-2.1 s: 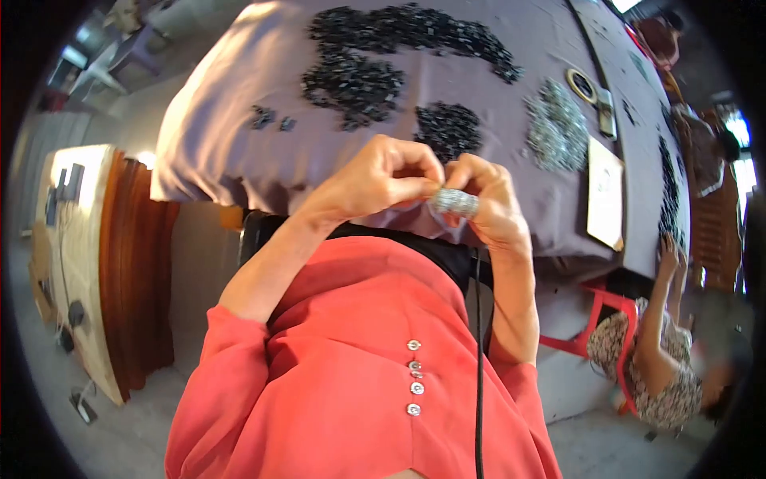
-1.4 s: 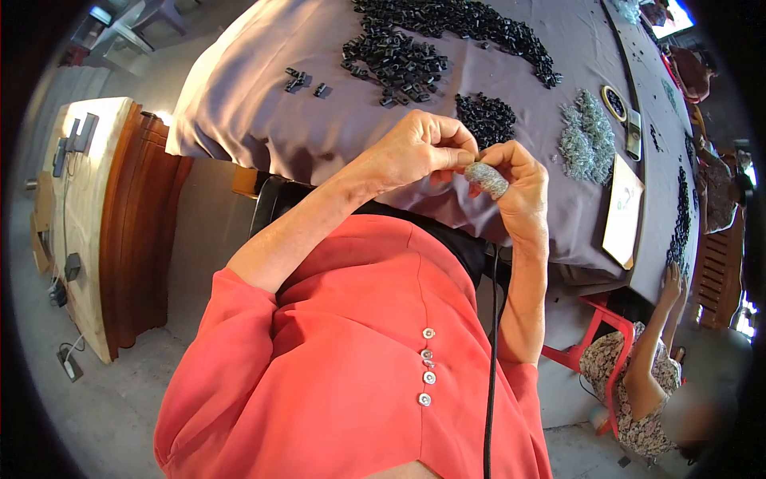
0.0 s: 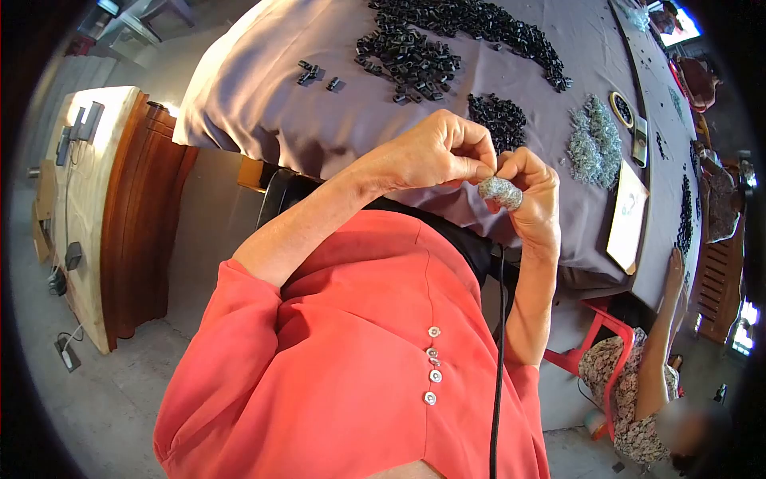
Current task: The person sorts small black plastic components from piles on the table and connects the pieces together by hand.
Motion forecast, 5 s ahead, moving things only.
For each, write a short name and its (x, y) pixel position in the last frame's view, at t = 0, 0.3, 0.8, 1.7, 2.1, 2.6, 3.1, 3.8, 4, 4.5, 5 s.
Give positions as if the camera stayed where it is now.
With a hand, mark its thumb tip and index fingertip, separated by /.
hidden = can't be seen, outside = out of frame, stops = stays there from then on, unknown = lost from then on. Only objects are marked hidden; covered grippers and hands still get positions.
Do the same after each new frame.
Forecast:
small black plastic clip: (496, 175) (487, 172) hidden hidden (410, 94) hidden hidden hidden hidden hidden hidden
left hand: (486, 175)/(487, 177) (479, 176)/(481, 177) (490, 154)/(487, 150) (482, 157)/(478, 153) (404, 98)/(402, 92) (334, 77)/(331, 71) (324, 76)/(329, 63) (536, 170)/(540, 167) (532, 184)/(537, 180) (551, 160)/(554, 157) (545, 156)/(541, 161)
right hand: (480, 183)/(499, 183) (470, 181)/(490, 182) (465, 177)/(471, 150) (463, 165)/(475, 151) (490, 158)/(503, 138) (589, 184)/(590, 168) (569, 177)/(569, 162) (566, 173)/(572, 158) (557, 173)/(562, 156) (552, 160)/(545, 158) (549, 161)/(544, 155)

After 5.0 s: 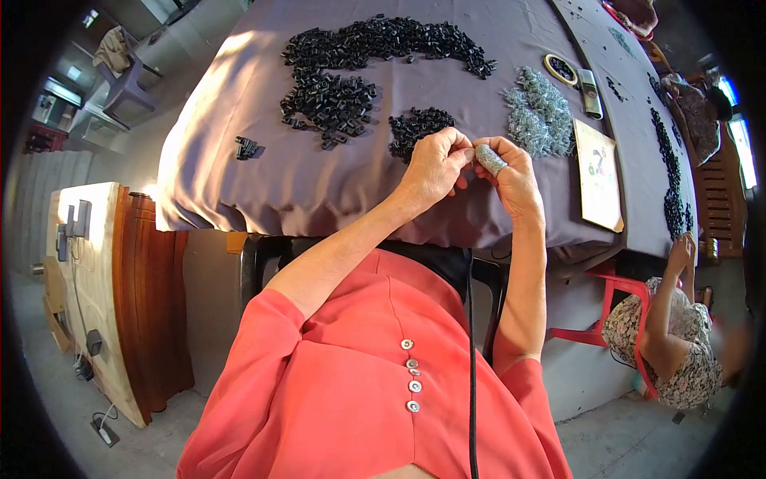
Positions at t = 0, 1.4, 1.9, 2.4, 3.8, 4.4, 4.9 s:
small black plastic clip piece: hidden hidden hidden (397, 151) (406, 162) (413, 170) (405, 162)
left hand: (471, 150)/(470, 156) (425, 124)/(422, 136) (365, 118)/(357, 115) (395, 157)/(393, 148) (400, 153)/(403, 157) (405, 165)/(408, 168) (398, 156)/(401, 158)
right hand: (479, 152)/(474, 148) (471, 151)/(466, 142) (474, 160)/(464, 145) (437, 163)/(430, 148) (425, 176)/(420, 163) (420, 174)/(427, 170) (456, 168)/(454, 155)

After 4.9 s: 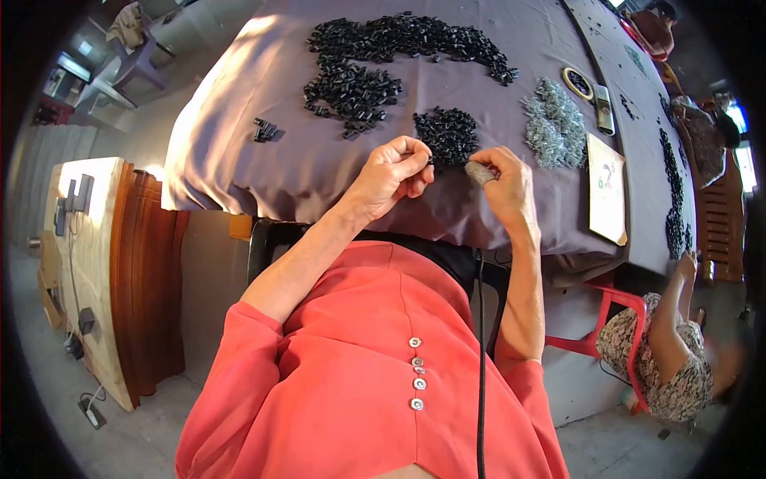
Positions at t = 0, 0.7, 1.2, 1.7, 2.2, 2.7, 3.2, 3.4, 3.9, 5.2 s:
small black plastic clip piece: (431, 159) (432, 162) (433, 161) (431, 160) (432, 159) (434, 161) (435, 166) (440, 169) (444, 173) hidden
left hand: (424, 152)/(427, 155) (426, 154)/(429, 155) (426, 154)/(428, 155) (424, 153)/(427, 154) (425, 151)/(427, 153) (427, 154)/(430, 158) (432, 160)/(433, 164) (437, 166)/(437, 167) (442, 168)/(441, 169) (431, 170)/(427, 160)
right hand: (477, 170)/(476, 157) (482, 172)/(483, 164) (494, 163)/(485, 145) (470, 156)/(468, 149) (445, 163)/(443, 157) (444, 165)/(440, 159) (444, 172)/(442, 164) (445, 176)/(448, 170) (438, 186)/(459, 181) (428, 187)/(431, 166)

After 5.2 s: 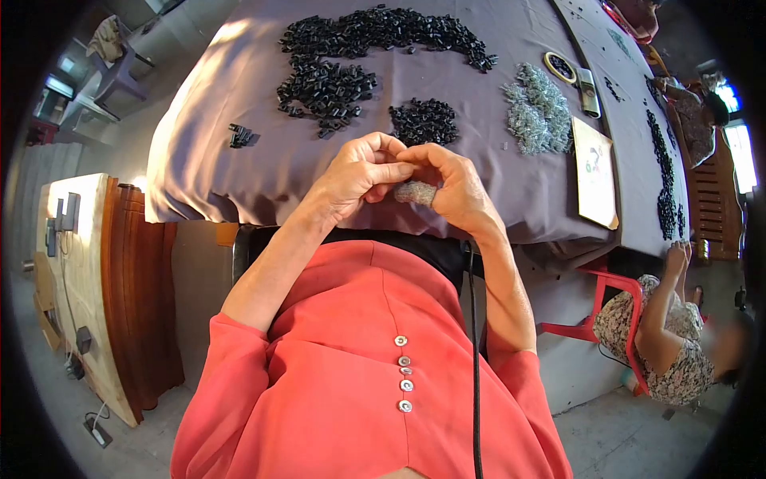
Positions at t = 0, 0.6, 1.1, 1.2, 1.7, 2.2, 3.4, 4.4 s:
left hand: (407, 164)/(403, 154) (278, 110)/(276, 109) (265, 122)/(263, 121) (263, 121)/(260, 117) (267, 123)/(263, 114) (261, 124)/(260, 114) (341, 137)/(346, 130) (346, 138)/(350, 133)
right hand: (405, 182)/(407, 160) (509, 154)/(507, 145) (520, 144)/(522, 138) (525, 143)/(525, 136) (542, 144)/(547, 131) (603, 156)/(606, 147) (590, 153)/(588, 141) (559, 140)/(545, 122)

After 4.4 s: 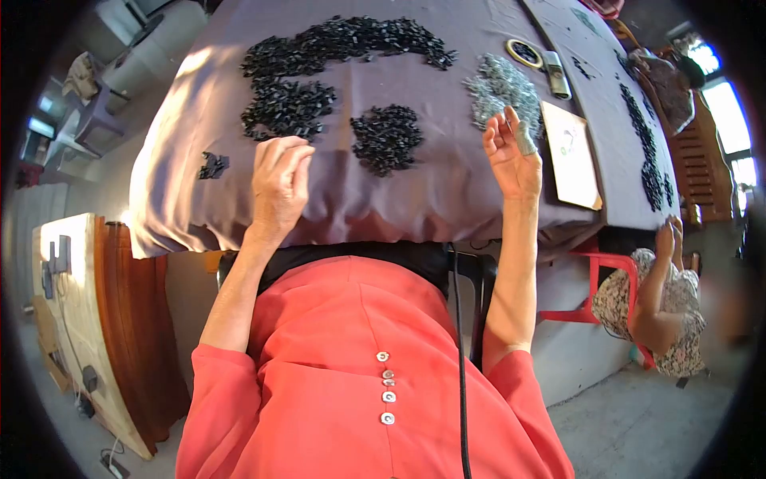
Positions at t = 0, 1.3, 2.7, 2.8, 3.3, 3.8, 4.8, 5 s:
small black plastic clip piece: hidden hidden hidden hidden hidden (366, 155) (362, 161) (344, 152)
left hand: (307, 157)/(310, 151) (339, 133)/(345, 120) (322, 130)/(317, 126) (322, 130)/(320, 126) (326, 128)/(324, 123) (365, 167)/(366, 147) (356, 166)/(358, 156) (342, 156)/(342, 150)
right hand: (525, 127)/(509, 111) (493, 126)/(487, 115) (488, 127)/(479, 117) (483, 127)/(475, 117) (465, 133)/(462, 122) (389, 167)/(386, 146) (416, 156)/(414, 143) (444, 146)/(440, 138)

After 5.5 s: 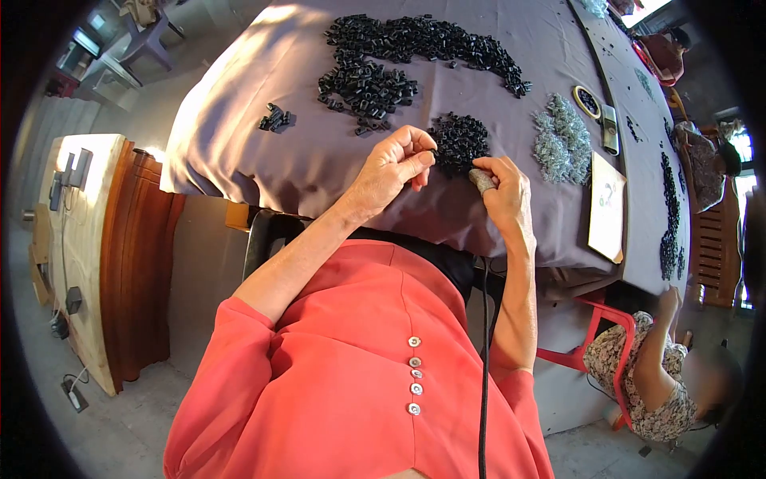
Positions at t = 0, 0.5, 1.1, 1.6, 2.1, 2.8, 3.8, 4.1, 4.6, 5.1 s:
small black plastic clip piece: (434, 153) (446, 170) (444, 166) (443, 167) (442, 169) (464, 204) hidden hidden hidden hidden
left hand: (432, 155)/(434, 150) (442, 170)/(446, 166) (436, 165)/(441, 160) (437, 167)/(442, 164) (438, 170)/(441, 168) (459, 211)/(459, 208) (440, 186)/(439, 173) (352, 114)/(349, 110) (290, 118)/(286, 115) (301, 116)/(290, 113)
right hand: (486, 178)/(480, 164) (492, 171)/(491, 163) (481, 161)/(475, 155) (457, 168)/(454, 158) (448, 175)/(449, 171) (459, 221)/(479, 209) (445, 200)/(442, 178) (535, 169)/(538, 166) (555, 179)/(555, 168) (524, 180)/(520, 173)

